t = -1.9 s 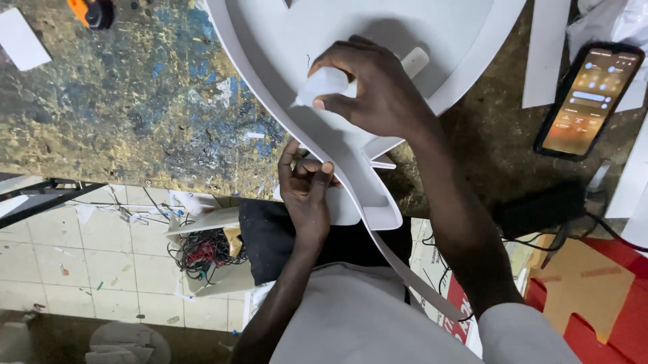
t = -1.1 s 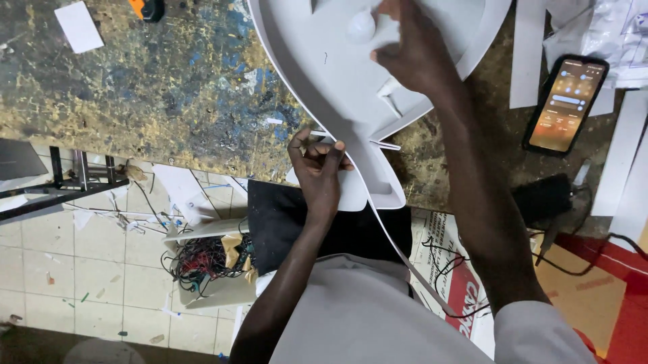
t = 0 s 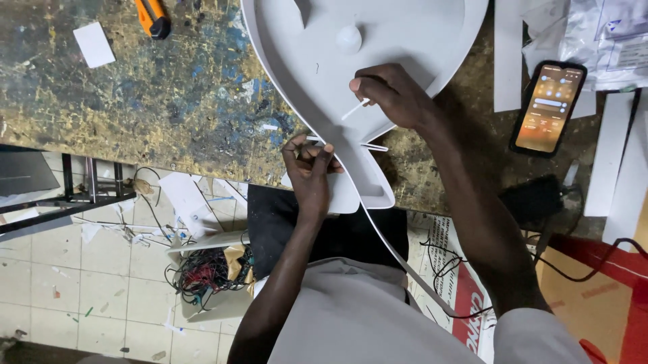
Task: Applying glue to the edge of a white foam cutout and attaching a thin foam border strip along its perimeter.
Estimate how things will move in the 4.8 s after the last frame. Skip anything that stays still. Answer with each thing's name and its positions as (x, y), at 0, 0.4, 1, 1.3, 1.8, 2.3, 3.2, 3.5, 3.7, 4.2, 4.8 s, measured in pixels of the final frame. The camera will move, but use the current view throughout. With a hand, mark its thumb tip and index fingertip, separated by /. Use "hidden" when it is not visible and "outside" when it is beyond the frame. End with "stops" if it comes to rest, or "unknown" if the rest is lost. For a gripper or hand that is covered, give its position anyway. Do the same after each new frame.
small white spray bottle with long nozzle: (367, 100) (363, 82) (360, 88) (364, 109) (390, 63) stops
left hand: (326, 146)/(307, 139) (328, 146)/(309, 139) (327, 147)/(308, 139) (328, 146)/(305, 137) (327, 146)/(303, 134) (329, 148)/(308, 132) (327, 150)/(309, 128) (314, 137)/(301, 114) (276, 95)/(293, 97) (294, 126)/(281, 98) (335, 154)/(313, 120)
right hand: (351, 82)/(365, 102) (357, 63)/(363, 87) (354, 63)/(352, 87) (357, 88)/(363, 102) (339, 102)/(341, 102) (310, 133)/(316, 144) (307, 132)/(307, 126) (312, 131)/(306, 125) (306, 132)/(303, 125) (311, 135)/(308, 129) (314, 134)/(311, 129)

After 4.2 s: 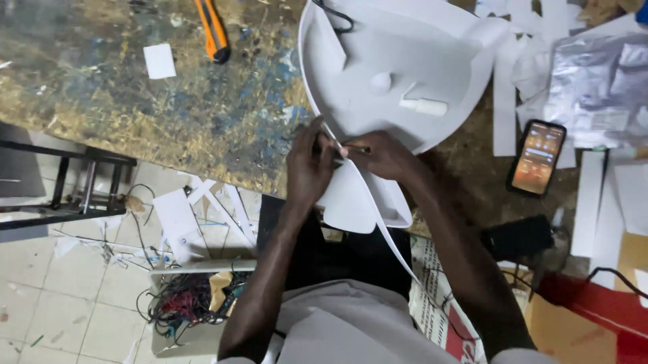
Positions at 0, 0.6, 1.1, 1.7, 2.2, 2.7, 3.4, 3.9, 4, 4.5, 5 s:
white foam cutout with raised border: (390, 96) (391, 97) (383, 97) (374, 95) (365, 91) (365, 85) (372, 85) stops
thin white foam border strip: (373, 204) (375, 209) (385, 207) (410, 205) (425, 190) (422, 199) (409, 187) stops
black corded hair straightener: outside outside outside outside outside outside outside outside outside outside (163, 67)
left hand: (332, 142)/(325, 118) (363, 172)/(349, 140) (370, 176)/(352, 141) (379, 173)/(356, 145) (373, 171)/(361, 149) (334, 155)/(339, 127) (273, 95)/(269, 80) (230, 76)/(233, 61) (203, 64)/(218, 47) (257, 107)/(258, 84) (191, 91)/(211, 94)
right hand: (345, 152)/(340, 148) (348, 152)/(344, 149) (390, 173)/(400, 149) (406, 164)/(412, 136) (384, 179)/(390, 153) (348, 167)/(354, 142) (281, 44)/(278, 19) (265, 45)/(250, 49) (252, 74)/(244, 82) (220, 83)/(221, 73) (261, 177)/(252, 175)

